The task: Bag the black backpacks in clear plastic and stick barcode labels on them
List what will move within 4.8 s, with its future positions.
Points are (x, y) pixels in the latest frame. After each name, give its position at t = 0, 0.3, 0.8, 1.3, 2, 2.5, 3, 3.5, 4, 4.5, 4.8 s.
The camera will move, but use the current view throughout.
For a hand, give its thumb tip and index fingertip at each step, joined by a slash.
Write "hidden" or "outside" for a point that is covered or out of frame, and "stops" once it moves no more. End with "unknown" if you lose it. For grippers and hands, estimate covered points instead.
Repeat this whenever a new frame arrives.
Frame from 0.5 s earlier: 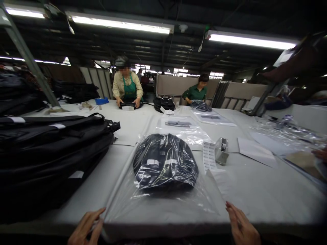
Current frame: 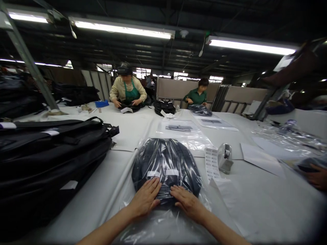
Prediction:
left hand: (158, 198)/(163, 182) (157, 202)/(163, 186) (156, 205)/(162, 198) (156, 212)/(160, 211) (159, 235)/(161, 208) (155, 212)/(157, 217) (156, 225)/(156, 228) (162, 212)/(163, 197) (155, 188)/(169, 184) (122, 215)/(127, 204) (111, 228)/(118, 220)
right hand: (175, 202)/(169, 191) (177, 205)/(171, 194) (180, 202)/(174, 195) (182, 208)/(176, 207) (182, 215)/(177, 210) (179, 211)/(178, 207) (190, 228)/(185, 228) (186, 234)/(181, 229) (184, 227)/(179, 226) (212, 218)/(218, 204) (228, 228)/(224, 221)

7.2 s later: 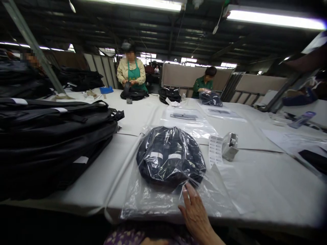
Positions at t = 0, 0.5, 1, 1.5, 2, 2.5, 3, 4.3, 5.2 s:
left hand: outside (158, 193)/(163, 196) unknown
right hand: (182, 204)/(183, 189) (172, 184)/(181, 169) (177, 184)/(179, 172) (176, 183)/(179, 173) (178, 185)/(182, 171) (189, 192)/(187, 184) (180, 190)/(179, 190) (183, 204)/(186, 200) (185, 192)/(181, 191)

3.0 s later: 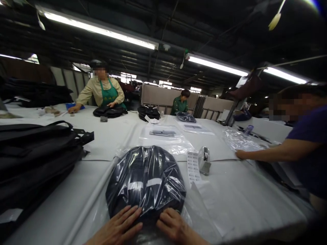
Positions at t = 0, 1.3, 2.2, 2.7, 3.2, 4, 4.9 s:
left hand: (125, 226)/(143, 225) outside (135, 240)/(136, 240) (135, 204)/(137, 214) (137, 194)/(132, 207) (158, 215)/(160, 195) (153, 213)/(156, 196)
right hand: (160, 227)/(160, 227) outside/(168, 240) (166, 229)/(161, 229) (163, 196)/(162, 202) (160, 192)/(162, 201) (157, 190)/(158, 200) (195, 189)/(196, 194)

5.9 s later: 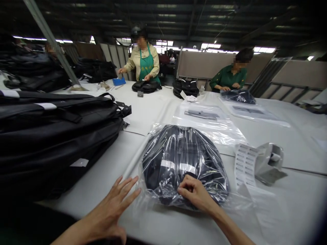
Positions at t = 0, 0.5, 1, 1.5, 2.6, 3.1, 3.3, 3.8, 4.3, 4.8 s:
piece of clear tape: hidden hidden hidden hidden hidden (282, 164) (278, 179) (228, 186) (188, 185) (187, 170)
left hand: (132, 236)/(141, 187) (132, 177)/(135, 181) (192, 222)/(194, 203) (185, 203)/(192, 193) unknown
right hand: (179, 189)/(180, 194) (179, 185)/(181, 189) (179, 182)/(180, 182) (211, 193)/(206, 195) (291, 163)/(286, 168) (285, 165)/(283, 171) (279, 173)/(276, 180) (236, 184)/(234, 190) (196, 190)/(196, 195) (186, 166)/(191, 172)

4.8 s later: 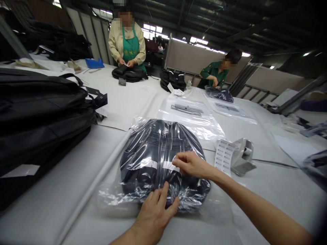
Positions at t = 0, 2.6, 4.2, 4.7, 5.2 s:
black backpack in clear plastic bag: (164, 164) (168, 170) (162, 162) (157, 169) (150, 179)
left hand: (166, 212)/(179, 199) (126, 203)/(140, 191) (120, 162)/(123, 161) unknown
right hand: (170, 168)/(176, 173) (207, 167)/(208, 164) (201, 162)/(204, 157) unknown

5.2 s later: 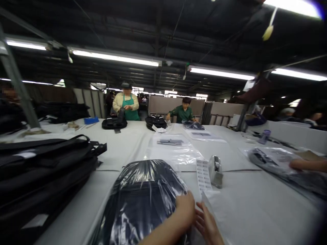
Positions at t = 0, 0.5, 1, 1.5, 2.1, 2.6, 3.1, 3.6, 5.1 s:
black backpack in clear plastic bag: (143, 204) (148, 209) (150, 189) (150, 189) (150, 189) (150, 189) (150, 189) (150, 189) (147, 220)
strip of barcode labels: (203, 176) (203, 176) (203, 176) (207, 184) (206, 178) (204, 175) (204, 174) (198, 169) (193, 174)
small white barcode label: hidden hidden hidden hidden hidden hidden (219, 191) (213, 171) (168, 181)
left hand: (194, 219)/(191, 197) (118, 219)/(120, 209) (166, 177)/(161, 171) unknown
right hand: (201, 202)/(195, 205) (177, 219)/(181, 209) (218, 185)/(221, 189) (222, 200)/(224, 196) (219, 194)/(217, 189) (220, 190)/(218, 190) (221, 189)/(221, 190) (212, 172)/(212, 173) (169, 179)/(170, 180)

